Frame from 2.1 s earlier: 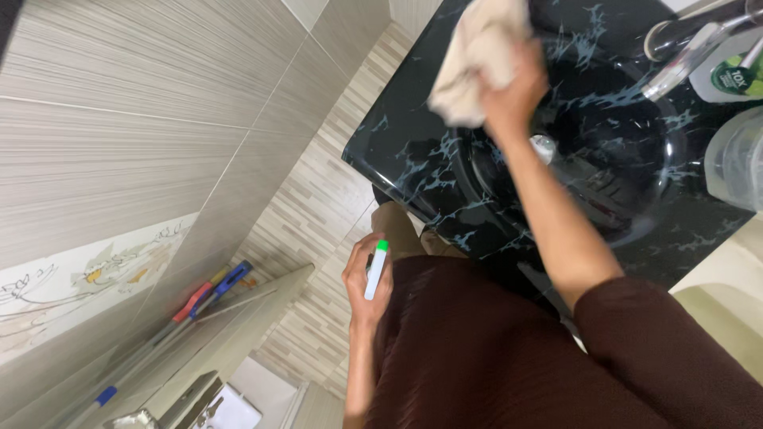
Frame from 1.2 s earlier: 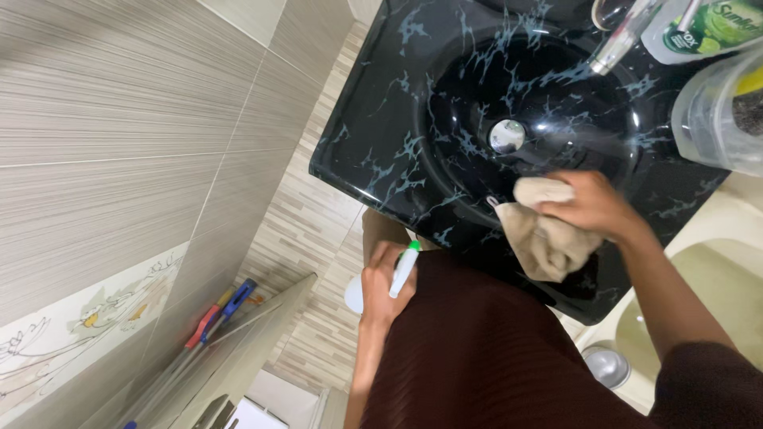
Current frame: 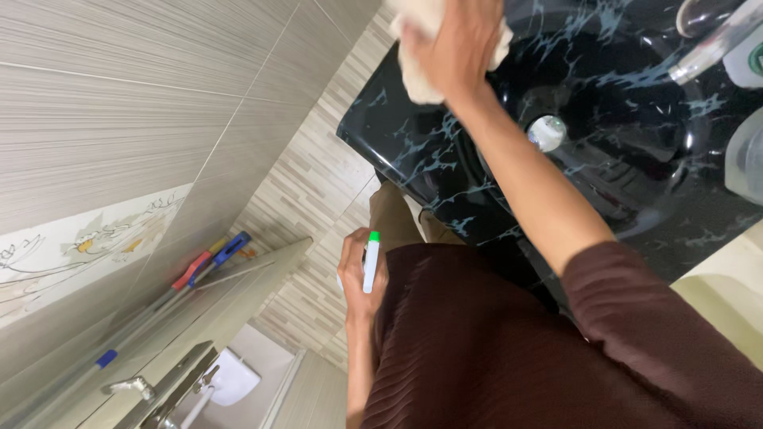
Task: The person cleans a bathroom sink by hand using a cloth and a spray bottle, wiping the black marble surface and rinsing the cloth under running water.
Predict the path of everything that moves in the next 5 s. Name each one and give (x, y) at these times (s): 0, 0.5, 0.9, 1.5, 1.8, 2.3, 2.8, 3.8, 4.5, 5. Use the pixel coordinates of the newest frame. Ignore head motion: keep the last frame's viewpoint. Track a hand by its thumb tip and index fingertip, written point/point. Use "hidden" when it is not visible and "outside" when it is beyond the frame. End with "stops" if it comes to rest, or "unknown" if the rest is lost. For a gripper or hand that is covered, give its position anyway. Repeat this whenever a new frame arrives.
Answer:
beige cloth: (431, 156) (379, 151) (371, 163) (312, 114) (390, 191) (366, 87) outside (456, 211) (391, 148) (531, 237)
white spray bottle with green nozzle: (370, 263) (359, 254) (348, 262) (312, 242) (304, 227) (304, 198) (294, 194) (285, 174) (321, 210) (368, 255)
left hand: (376, 249)/(373, 232) (366, 242)/(364, 224) (355, 245)/(353, 230) (319, 226)/(314, 207) (311, 210)/(308, 192) (311, 188)/(309, 168) (301, 178)/(301, 161) (303, 163)/(309, 148) (335, 191)/(341, 179) (377, 239)/(380, 221)

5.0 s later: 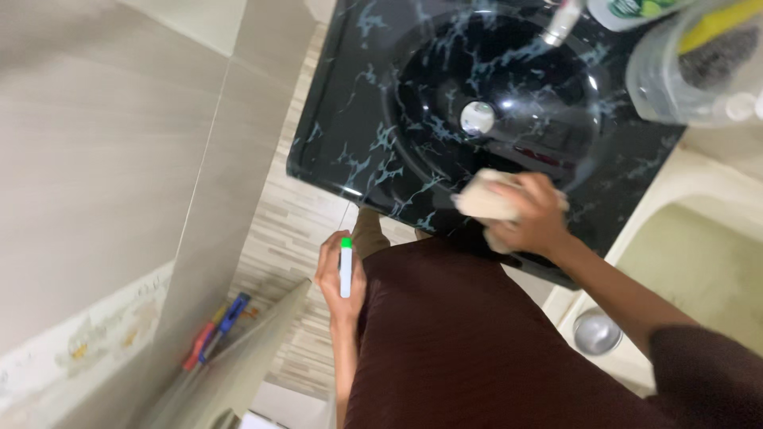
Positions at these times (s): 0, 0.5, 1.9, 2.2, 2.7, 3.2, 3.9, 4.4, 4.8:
beige cloth: (495, 203) (493, 161) (329, 203) (322, 210) (393, 240) (323, 85) (382, 186) (336, 80) (324, 131)
white spray bottle with green nozzle: (346, 269) (385, 303) (352, 316) (342, 331) (330, 350) (293, 317) (320, 258) (329, 266) (331, 269)
left hand: (350, 251)/(347, 233) (384, 284)/(377, 271) (352, 298)/(341, 285) (339, 314)/(329, 302) (327, 332)/(316, 322) (295, 300)/(285, 286) (323, 245)/(318, 227) (331, 249)/(324, 233) (334, 255)/(326, 237)
right hand: (498, 218)/(499, 182) (493, 160)/(478, 126) (348, 228)/(314, 222) (346, 222)/(305, 230) (402, 250)/(378, 265) (334, 121)/(336, 62) (390, 240)/(382, 192) (349, 73)/(350, 38) (334, 161)/(326, 133)

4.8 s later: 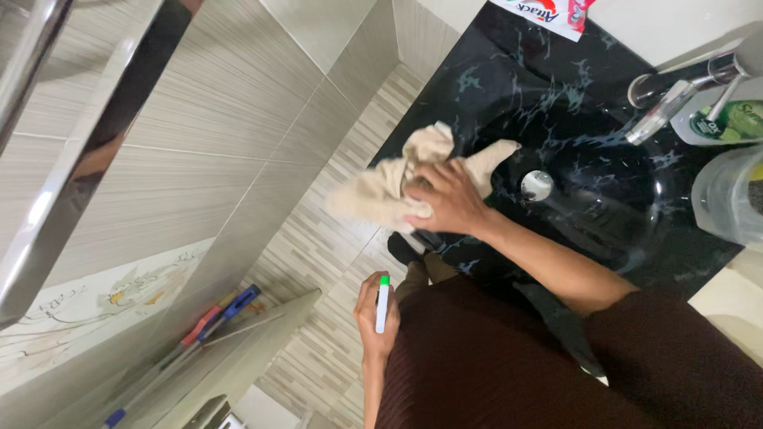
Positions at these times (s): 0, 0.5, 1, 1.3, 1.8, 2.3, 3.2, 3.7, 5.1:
beige cloth: (411, 181) (434, 189) (440, 123) (428, 225) (427, 249) (419, 240) (702, 89) (647, 68) (633, 199)
white spray bottle with green nozzle: (381, 305) (384, 300) (376, 294) (359, 294) (312, 272) (311, 272) (390, 315) (393, 325) (481, 339)
left hand: (387, 293)/(385, 274) (391, 285)/(389, 268) (381, 282)/(380, 264) (367, 280)/(363, 262) (322, 261)/(324, 242) (331, 265)/(342, 251) (410, 304)/(422, 292) (412, 312)/(420, 299) (500, 327)/(510, 315)
right hand: (411, 208)/(413, 184) (439, 210)/(428, 185) (426, 148)/(436, 129) (419, 241)/(416, 216) (401, 271)/(396, 258) (401, 244)/(424, 223) (673, 109)/(738, 85) (620, 112)/(656, 67) (685, 186)/(678, 184)

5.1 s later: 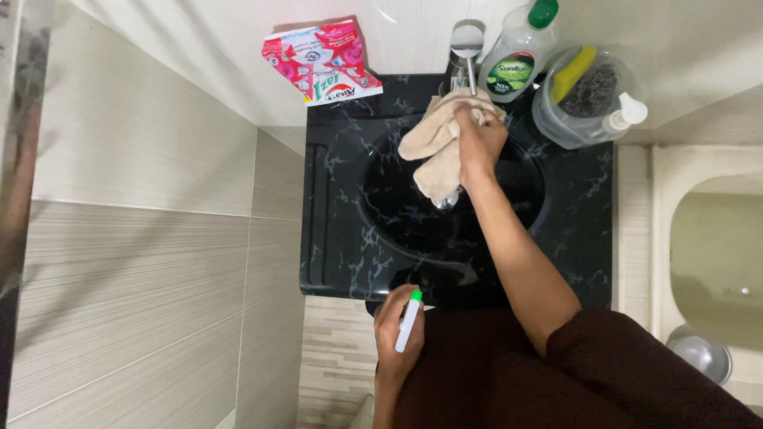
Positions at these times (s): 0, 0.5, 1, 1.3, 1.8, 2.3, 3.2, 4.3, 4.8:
beige cloth: (444, 141) (436, 138) (436, 133) (444, 142) (442, 145) (439, 156) (430, 158) (423, 164) (419, 151)
white spray bottle with green nozzle: (408, 322) (414, 294) (428, 286) (420, 286) (411, 290) (407, 282) (401, 284) (404, 289) (408, 275)
left hand: (417, 302)/(415, 288) (429, 275)/(428, 261) (443, 268)/(443, 250) (435, 267)/(434, 252) (429, 267)/(427, 253) (426, 263)/(425, 250) (418, 264)/(418, 252) (419, 272)/(418, 260) (427, 257)/(425, 245)
right hand: (459, 108)/(459, 109) (459, 91)/(445, 96) (460, 96)/(446, 100) (450, 97)/(457, 100) (448, 118)/(449, 116) (448, 128)/(441, 125) (445, 129)/(438, 129) (441, 120)/(436, 119) (436, 98)/(439, 102)

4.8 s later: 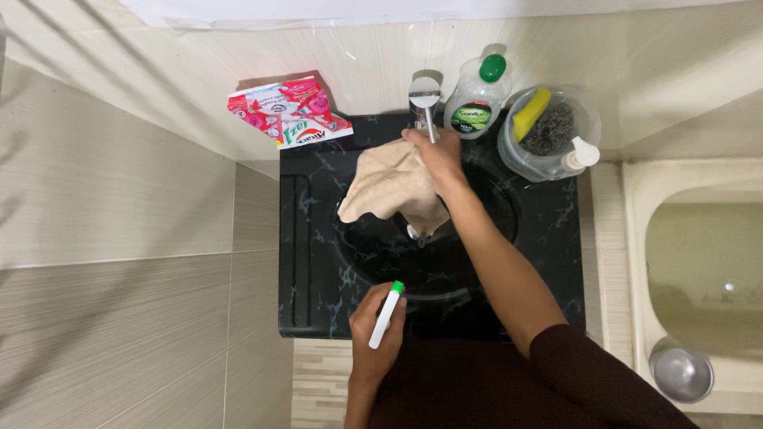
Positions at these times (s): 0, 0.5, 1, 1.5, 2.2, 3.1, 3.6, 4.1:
beige cloth: (393, 185) (424, 120) (406, 160) (393, 155) (404, 174) (423, 200) (428, 208) (470, 203)
white spray bottle with green nozzle: (385, 316) (383, 314) (376, 320) (370, 331) (370, 363) (403, 340) (395, 341) (396, 337)
chrome faucet lever: (427, 107) (427, 107) (427, 107) (406, 95) (434, 108) stops
left hand: (403, 296)/(401, 284) (400, 296)/(398, 286) (392, 303)/(391, 292) (385, 314)/(385, 302) (383, 342)/(382, 329) (416, 322)/(416, 313) (408, 320)/(406, 309) (408, 318)/(406, 307)
right hand: (405, 134)/(409, 137) (385, 133)/(418, 85) (389, 177)/(389, 152) (384, 125)/(386, 105) (389, 158)/(383, 143) (437, 157)/(444, 142) (456, 160)/(440, 164) (444, 163)/(461, 120)

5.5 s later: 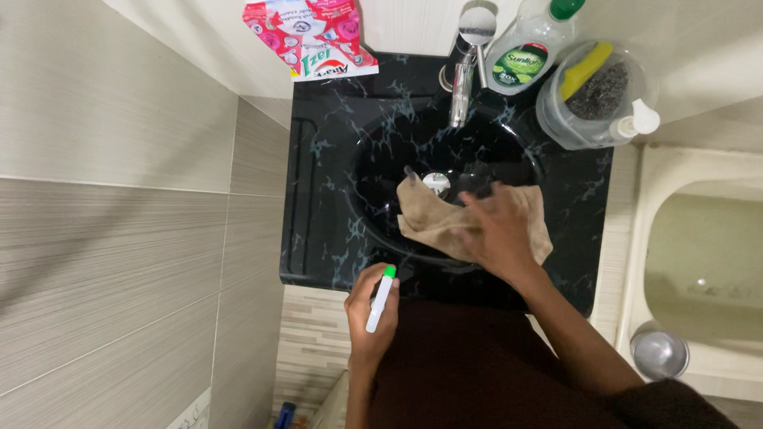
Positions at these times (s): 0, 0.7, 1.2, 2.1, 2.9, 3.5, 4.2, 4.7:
beige cloth: (467, 222) (449, 181) (518, 192) (380, 211) (379, 198) (439, 188) (420, 252) (317, 239)
white spray bottle with green nozzle: (380, 300) (383, 313) (393, 303) (350, 334) (340, 341) (307, 319) (266, 331) (263, 339)
left hand: (394, 283)/(391, 269) (396, 287)/(391, 276) (405, 282)/(400, 270) (356, 309)/(350, 297) (346, 317)/(340, 305) (319, 299)/(315, 286) (279, 310)/(275, 298) (277, 319)/(275, 306)
right hand: (458, 228)/(469, 197) (434, 188)/(448, 168) (536, 207)/(539, 190) (364, 212)/(374, 164) (369, 195)/(383, 151) (417, 177)/(436, 146) (392, 253)/(410, 222) (311, 277)/(316, 248)

